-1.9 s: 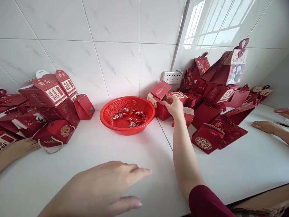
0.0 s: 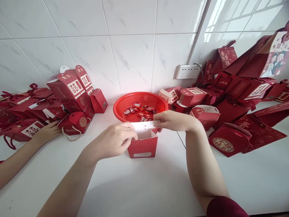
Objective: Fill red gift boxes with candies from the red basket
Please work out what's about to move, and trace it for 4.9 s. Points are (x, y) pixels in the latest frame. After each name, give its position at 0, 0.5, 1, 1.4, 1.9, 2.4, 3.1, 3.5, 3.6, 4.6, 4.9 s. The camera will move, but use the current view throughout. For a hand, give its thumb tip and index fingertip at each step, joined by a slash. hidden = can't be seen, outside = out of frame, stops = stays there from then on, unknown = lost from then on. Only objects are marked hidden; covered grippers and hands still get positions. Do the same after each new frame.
red gift box with oval window: (143, 143) (143, 141) (143, 138) (143, 138) (153, 145) (149, 143) stops
red and white candy packet: hidden hidden (146, 108) (145, 102) (160, 106) (144, 115) (145, 122) (143, 118) (141, 116) stops
left hand: (127, 137)/(134, 144) (140, 137)/(146, 134) (140, 134)/(147, 132) (140, 135)/(146, 135) (150, 137)/(153, 141) (143, 115)/(146, 118) (144, 124)/(130, 130) (139, 112)/(138, 123) (135, 109)/(136, 120) (140, 118)/(139, 119) (141, 117)/(141, 120)
right hand: (156, 126)/(161, 128) (150, 108)/(151, 108) (147, 110)/(148, 109) (141, 104)/(147, 107) (154, 110)/(152, 113) (157, 113)/(147, 98) (147, 113)/(151, 121) (148, 108)/(149, 117) (147, 108)/(147, 116) (150, 108)/(149, 115) (149, 110)/(147, 116)

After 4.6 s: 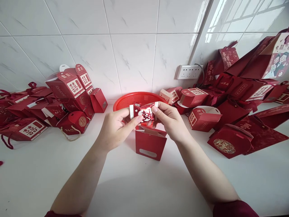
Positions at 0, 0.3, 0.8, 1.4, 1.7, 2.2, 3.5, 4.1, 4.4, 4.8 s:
red gift box with oval window: (150, 143) (150, 143) (150, 143) (152, 145) (153, 143) (153, 151) (143, 147) (154, 149) stops
red and white candy packet: (144, 115) (144, 115) (145, 116) (153, 133) (157, 126) (156, 137) hidden (150, 150) stops
left hand: (142, 118)/(140, 119) (142, 117)/(143, 120) (138, 115)/(137, 126) (144, 130)/(149, 131) (149, 132)/(149, 136) (152, 159)/(137, 146) (130, 144)/(137, 143) (144, 158)/(148, 154) stops
right hand: (152, 108)/(151, 115) (151, 110)/(149, 116) (150, 115)/(149, 116) (157, 131)/(158, 131) (162, 125)/(162, 125) (159, 133)/(168, 136) (149, 111)/(148, 113) (145, 112)/(145, 110) (145, 112)/(146, 111) (144, 109)/(145, 108)

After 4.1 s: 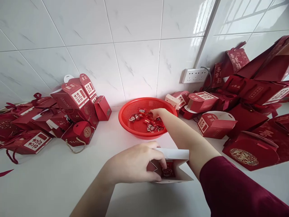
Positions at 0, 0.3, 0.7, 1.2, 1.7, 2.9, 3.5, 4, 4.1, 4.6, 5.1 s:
red gift box with oval window: (171, 167) (170, 167) (170, 168) (168, 168) (171, 172) (175, 173) (178, 183) (177, 181) (177, 180) (167, 173) (167, 173)
red and white candy packet: (168, 170) (167, 170) (167, 172) (167, 170) (172, 170) (174, 170) hidden hidden hidden hidden hidden
red candy packet with round label: hidden hidden (154, 114) (161, 114) (179, 151) (185, 158) (191, 164) (193, 165) (193, 169) (172, 143) (163, 137)
left hand: (162, 181)/(166, 174) (162, 180)/(166, 175) (162, 181)/(166, 177) (160, 173)/(163, 169) (166, 174)/(167, 168) (166, 177)/(169, 169) (170, 187)/(169, 174) unknown
right hand: (151, 118)/(151, 116) (152, 118)/(152, 117) (151, 115)/(151, 114) (162, 116)/(161, 116) (193, 148)/(187, 149) (189, 165)/(175, 161) (192, 176)/(186, 167) (194, 175)/(181, 170) (197, 171)/(182, 170) (169, 154)/(165, 141) (172, 139)/(174, 145)

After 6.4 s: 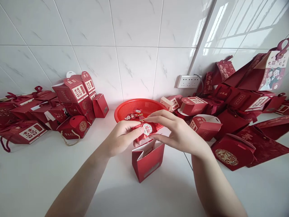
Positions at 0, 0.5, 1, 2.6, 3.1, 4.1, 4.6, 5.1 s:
red gift box with oval window: (148, 161) (148, 161) (148, 161) (146, 153) (146, 150) (144, 149) stops
red candy packet with round label: (146, 130) (147, 122) (148, 124) outside (166, 215) hidden hidden hidden
left hand: (145, 128)/(142, 140) (144, 119)/(148, 121) (146, 121)/(147, 127) unknown
right hand: (152, 138)/(146, 122) (151, 127)/(146, 118) (149, 129)/(146, 121) outside outside/(167, 213) (147, 136)/(141, 141) (150, 137)/(147, 140) (158, 136)/(150, 127)

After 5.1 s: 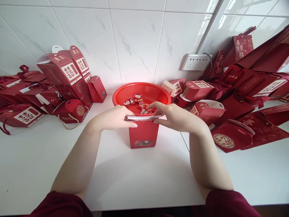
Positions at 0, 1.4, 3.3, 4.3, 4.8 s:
red gift box with oval window: (144, 131) (144, 133) (90, 101) (92, 98) (93, 96)
red gift box with rounded handle flaps: (208, 112) (208, 112) (208, 112) (208, 112) (214, 110)
left hand: (137, 126)/(127, 126) (139, 128)/(126, 125) (85, 97)/(86, 99) (103, 94)/(100, 90) (131, 113)/(131, 113)
right hand: (157, 120)/(149, 111) (155, 127)/(158, 130) (154, 120)/(154, 122) unknown

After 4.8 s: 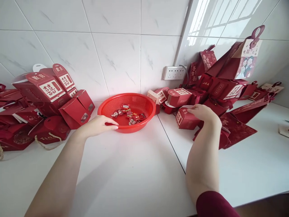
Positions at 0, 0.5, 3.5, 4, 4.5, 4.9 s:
red gift box with rounded handle flaps: (189, 118) (178, 121) (132, 154) (132, 152) (132, 159) (132, 159)
left hand: (117, 127)/(118, 126) (114, 129)/(116, 128) (117, 162)/(124, 163) (120, 164)/(126, 156) (126, 172)/(123, 147) (124, 168)/(124, 150)
right hand: (189, 108)/(190, 109) (184, 113)/(182, 114) unknown

